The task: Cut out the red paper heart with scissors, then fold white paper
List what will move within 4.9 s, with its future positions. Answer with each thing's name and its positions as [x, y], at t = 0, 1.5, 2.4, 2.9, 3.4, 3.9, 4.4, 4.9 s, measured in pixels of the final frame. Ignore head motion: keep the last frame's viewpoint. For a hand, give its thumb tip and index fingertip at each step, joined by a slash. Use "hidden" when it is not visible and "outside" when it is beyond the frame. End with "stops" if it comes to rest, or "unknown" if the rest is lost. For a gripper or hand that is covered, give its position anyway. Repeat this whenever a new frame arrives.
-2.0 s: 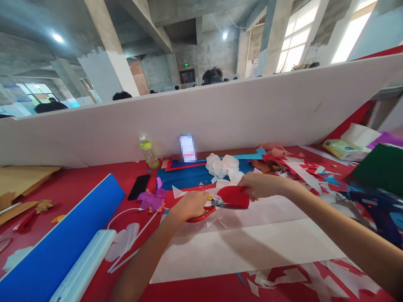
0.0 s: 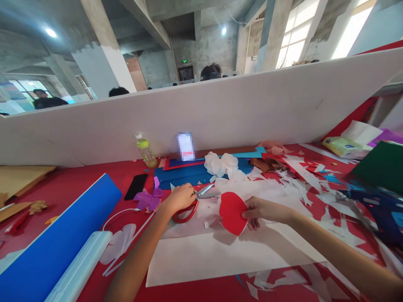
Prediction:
red paper heart: [233, 212] [192, 202] stops
white tissue paper cutout: [223, 232] [233, 254] [249, 260] [248, 260] [234, 253] [224, 253] [223, 251] [224, 249]

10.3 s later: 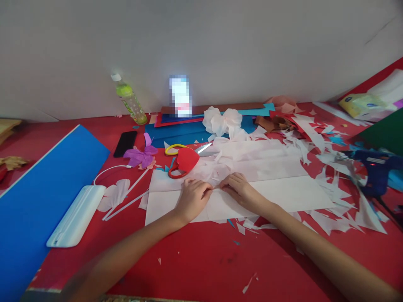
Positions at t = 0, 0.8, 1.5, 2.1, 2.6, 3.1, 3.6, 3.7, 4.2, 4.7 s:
left hand: [210, 190]/[212, 192] [209, 192]/[211, 196] [218, 196]/[217, 191] [213, 192]/[212, 195] [211, 194]/[210, 195] [214, 194]/[211, 196] [212, 195]/[210, 198] [212, 195]/[210, 198] stops
right hand: [224, 188]/[221, 190] [226, 187]/[224, 190] [224, 187]/[221, 189] [224, 188]/[222, 191] [223, 188]/[221, 190] [223, 187]/[220, 190] [222, 194]/[221, 194] [221, 196]/[221, 196] [224, 191]/[222, 195] [225, 192]/[222, 193]

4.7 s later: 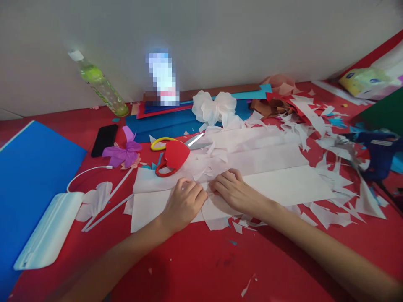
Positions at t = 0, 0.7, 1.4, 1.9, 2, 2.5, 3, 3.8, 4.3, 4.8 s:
right hand: [219, 189]/[215, 190] [213, 196]/[212, 194] [215, 192]/[213, 195] [215, 192]/[212, 193] [215, 192]/[212, 193] [218, 190]/[217, 191] [219, 193]/[217, 187] [229, 176]/[226, 181] [211, 198]/[209, 195] [211, 197]/[210, 195]

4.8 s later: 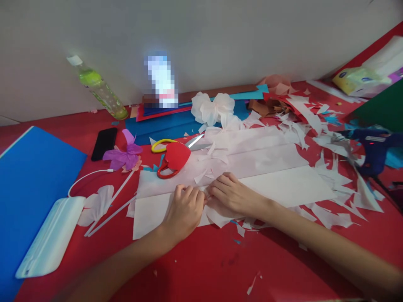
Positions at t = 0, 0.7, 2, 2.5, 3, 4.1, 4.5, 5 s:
white tissue paper cutout: [214, 207] [216, 205] [217, 206] [217, 207] [217, 208] [211, 205] [209, 206] [206, 203]
left hand: [202, 199]/[201, 203] [202, 198]/[201, 203] [201, 205]/[200, 211] [200, 206]/[199, 212] [199, 206]/[199, 209] [200, 207]/[199, 211] [200, 206]/[197, 209] [200, 209]/[199, 213]
right hand: [213, 197]/[212, 195] [218, 196]/[216, 191] [222, 188]/[218, 188] [220, 191]/[217, 189] [220, 191]/[216, 190] [214, 206]/[214, 205] [213, 202]/[215, 205] [210, 207]/[210, 208]

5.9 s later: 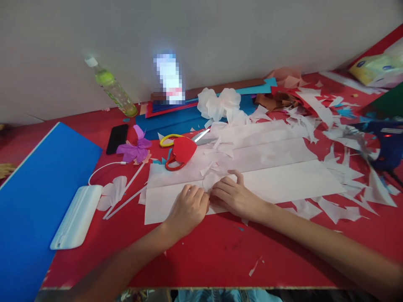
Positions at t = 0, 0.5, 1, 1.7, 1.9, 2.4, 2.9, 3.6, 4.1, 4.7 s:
right hand: [215, 195]/[214, 196] [215, 196]/[214, 199] [215, 195]/[215, 196] [217, 192]/[217, 195] [218, 193]/[216, 196] [219, 193]/[218, 195] [222, 193]/[221, 196] [225, 191]/[222, 195] stops

